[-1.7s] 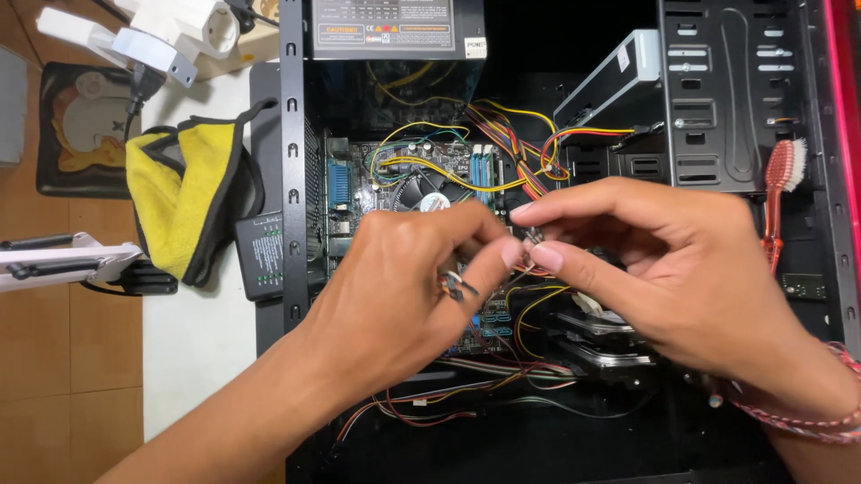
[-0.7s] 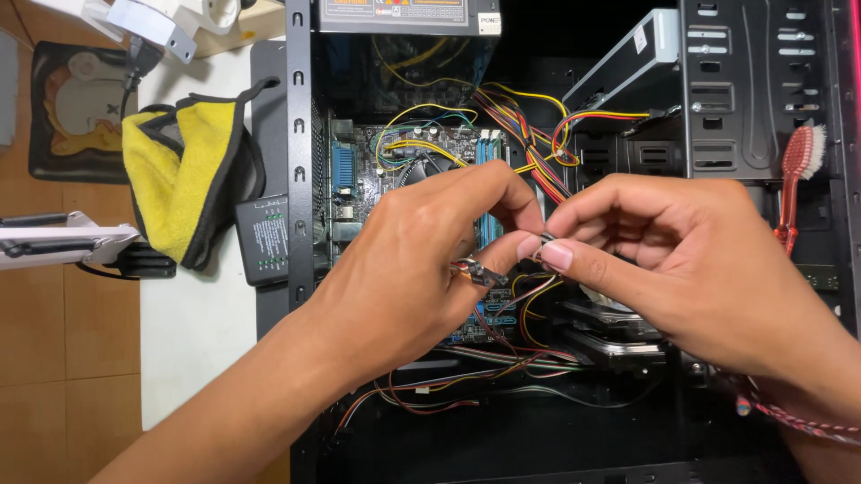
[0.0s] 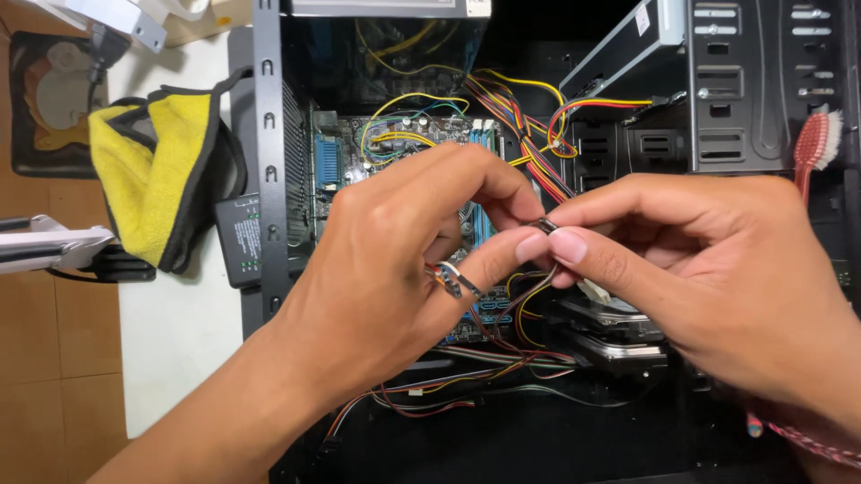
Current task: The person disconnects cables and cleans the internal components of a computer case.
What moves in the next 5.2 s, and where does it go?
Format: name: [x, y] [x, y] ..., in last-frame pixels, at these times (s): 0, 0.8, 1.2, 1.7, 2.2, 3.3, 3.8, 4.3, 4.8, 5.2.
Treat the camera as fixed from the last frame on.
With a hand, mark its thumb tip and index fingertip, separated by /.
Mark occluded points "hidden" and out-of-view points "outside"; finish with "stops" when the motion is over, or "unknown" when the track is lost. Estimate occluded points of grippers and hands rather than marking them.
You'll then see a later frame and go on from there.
bundle of thin multicolored wires with black connectors: [543, 230] [528, 232] [526, 246] [490, 251] [468, 255] [474, 219] [471, 216] [467, 214] stops
red and white wire with black connector: [530, 296] [539, 278] [543, 315] [491, 403] [483, 436] [484, 422] [484, 426] [484, 431] [486, 435] [478, 436]
left hand: [547, 247]/[516, 216] [512, 211]/[489, 202] [514, 209]/[491, 196] [517, 224]/[488, 226] [568, 159]/[500, 157] [533, 103]/[465, 116] [521, 106]/[453, 135] [521, 110]/[456, 149] [519, 109]/[453, 151] [516, 103]/[455, 137]
right hand: [572, 239]/[555, 224] [603, 196]/[571, 195] [607, 193]/[570, 194] [510, 344]/[498, 321] [488, 371]/[493, 366] [504, 355]/[512, 349] [506, 360]/[512, 354] [498, 360]/[503, 350] [496, 361]/[499, 352] [485, 364]/[488, 356]

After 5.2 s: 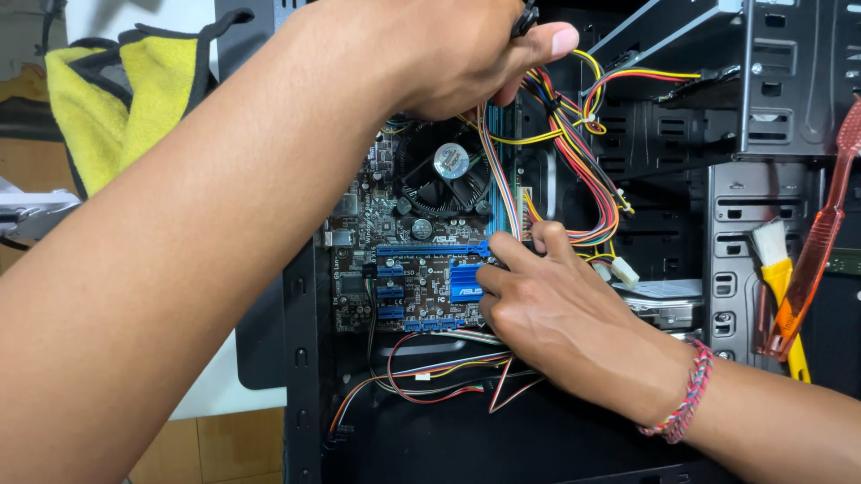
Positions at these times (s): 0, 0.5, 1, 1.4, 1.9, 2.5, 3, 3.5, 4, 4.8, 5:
red and white wire with black connector: [496, 397] [488, 395] [484, 397] [484, 398] [483, 397] [471, 400] [451, 393] [448, 392] [484, 391] stops
left hand: [571, 44]/[494, 83] [567, 33]/[493, 79] [570, 24]/[499, 77] [570, 22]/[498, 77] [569, 23]/[499, 75] [578, 34]/[499, 81] [572, 29]/[496, 81] [572, 33]/[495, 78] [568, 37]/[490, 79] [578, 35]/[495, 74] [578, 35]/[493, 73]
right hand: [505, 325]/[507, 318] [502, 320]/[503, 313] [501, 327]/[499, 318] [492, 329]/[491, 322] [488, 333]/[503, 331] [489, 348]/[513, 344] [480, 354]/[500, 340] [480, 337]/[467, 318] [512, 309]/[514, 311] [504, 310]/[504, 308] [500, 310]/[502, 307]

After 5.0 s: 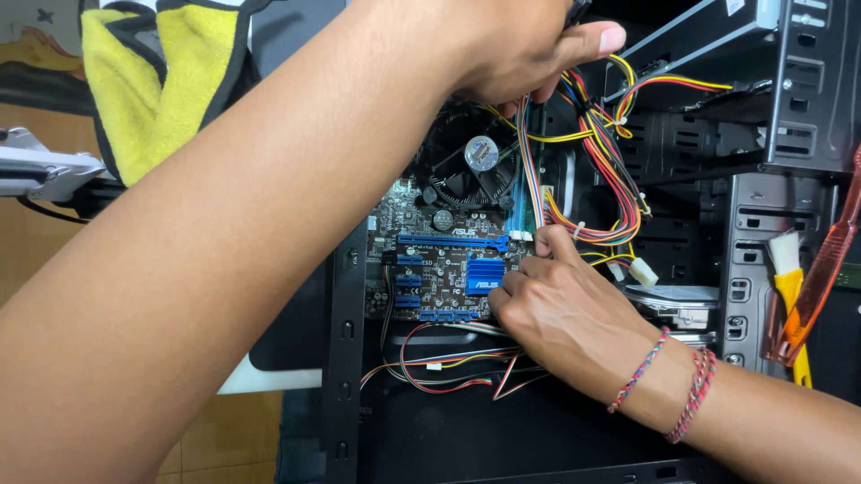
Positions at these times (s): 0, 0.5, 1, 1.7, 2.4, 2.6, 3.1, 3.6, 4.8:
bundle of thin multicolored wires with black connectors: [529, 164] [526, 162] [528, 161] [544, 166] [549, 156] [553, 157] [530, 160] [530, 162] [583, 185]
red and white wire with black connector: [499, 389] [500, 390] [476, 388] [475, 389] [465, 382] [461, 381] [459, 380] [455, 379] [523, 385]
left hand: [619, 43]/[529, 75] [613, 38]/[540, 70] [615, 33]/[541, 73] [619, 46]/[536, 80] [610, 33]/[531, 82] [609, 32]/[531, 80] [613, 34]/[530, 87] [610, 36]/[530, 87] [614, 110]/[575, 102]
right hand: [518, 309]/[520, 306] [513, 312]/[517, 312] [512, 318]/[516, 319] [512, 316]/[516, 320] [517, 321]/[523, 322] [518, 313]/[514, 311] [506, 323]/[510, 316] [506, 329]/[526, 322] [666, 139]/[719, 77]

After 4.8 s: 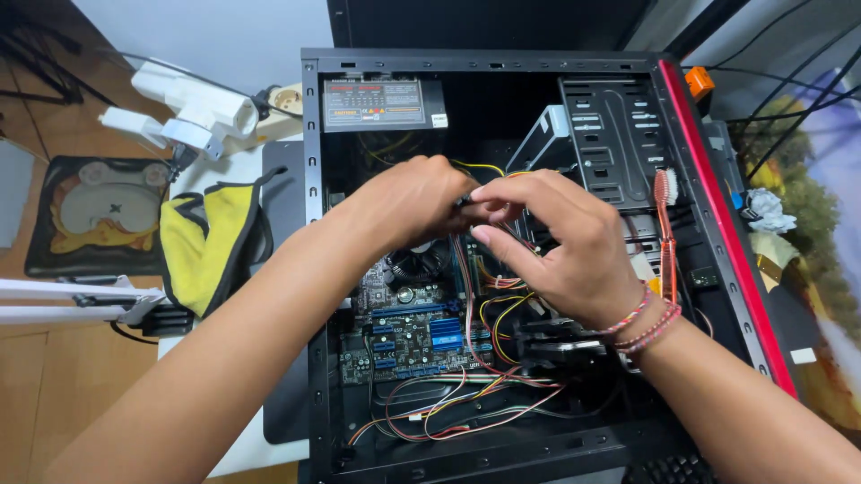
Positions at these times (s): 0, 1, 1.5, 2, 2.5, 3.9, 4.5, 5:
bundle of thin multicolored wires with black connectors: [463, 266] [474, 241] [451, 224] [449, 214] [431, 229] [427, 212] stops
yellow paintbrush: [651, 284] [651, 284] [651, 284] [651, 284] [649, 305] [628, 137] [563, 129] [563, 142]
left hand: [480, 213]/[459, 212] [518, 228]/[485, 206] [507, 193]/[501, 184] [492, 176]/[482, 176] [491, 185]/[475, 185] [479, 174]/[466, 172] [472, 166]/[462, 166] [477, 160]/[467, 162]
right hand: [480, 233]/[489, 200] [530, 198]/[535, 171] [582, 166]/[585, 136] [699, 309]/[696, 296] [667, 343]/[702, 350] [683, 120]/[697, 103] [601, 133]/[594, 121] [616, 128]/[609, 118]

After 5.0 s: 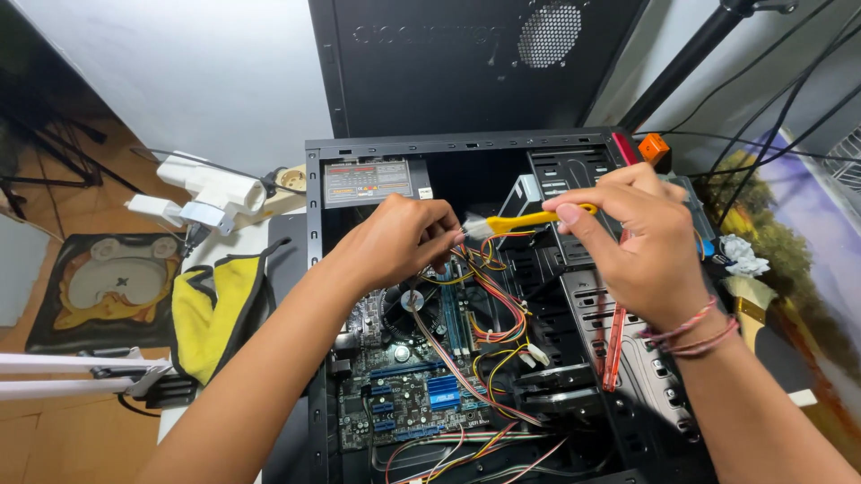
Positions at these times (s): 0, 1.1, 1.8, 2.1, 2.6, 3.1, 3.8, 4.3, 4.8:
bundle of thin multicolored wires with black connectors: [414, 285] [415, 278] [415, 278] [417, 271] [422, 268] [417, 272] [413, 274] [416, 284] [424, 303]
yellow paintbrush: [527, 219] [526, 217] [522, 232] [534, 213] [544, 200] [536, 205] [577, 184] [565, 203] [565, 205]
left hand: [457, 236]/[450, 237] [456, 231]/[447, 235] [455, 235]/[444, 238] [455, 227]/[444, 235] [461, 225]/[447, 236] [462, 228]/[449, 236] [459, 231]/[446, 234] [468, 240]/[455, 242] [481, 259]/[466, 266]
right hand: [567, 208]/[560, 200] [564, 213]/[558, 204] [540, 231]/[536, 222] [557, 215]/[554, 211] [585, 189]/[566, 193] [580, 186]/[563, 192] [602, 196]/[605, 178] [569, 242]/[576, 214] [571, 248]/[574, 225]

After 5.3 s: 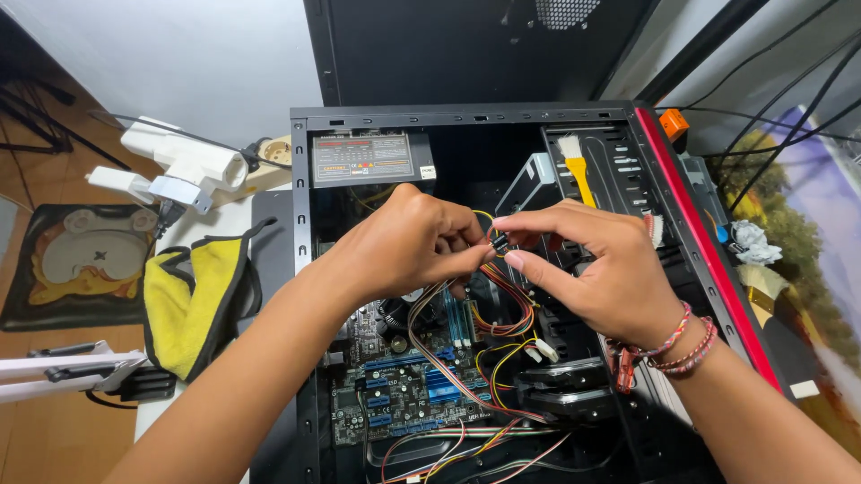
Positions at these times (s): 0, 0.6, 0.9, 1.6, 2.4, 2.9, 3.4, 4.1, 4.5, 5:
bundle of thin multicolored wires with black connectors: [430, 293] [433, 296] [432, 296] [433, 291] [427, 295] [426, 296] [426, 296] [417, 298] [408, 311] [420, 299]
left hand: [485, 252]/[474, 256] [493, 252]/[493, 265] [490, 246]/[489, 267] [489, 245]/[491, 259] [484, 242]/[487, 256] [482, 243]/[486, 257] [484, 241]/[488, 256] [472, 231]/[472, 244] [465, 247]/[461, 247] [481, 247]/[471, 248]
right hand: [515, 262]/[504, 225] [515, 255]/[515, 232] [516, 259]/[507, 218] [519, 258]/[511, 214] [517, 268]/[508, 222] [508, 278]/[530, 233] [507, 278]/[530, 235] [500, 279]/[499, 258] [498, 310]/[486, 290] [497, 267]/[500, 242]

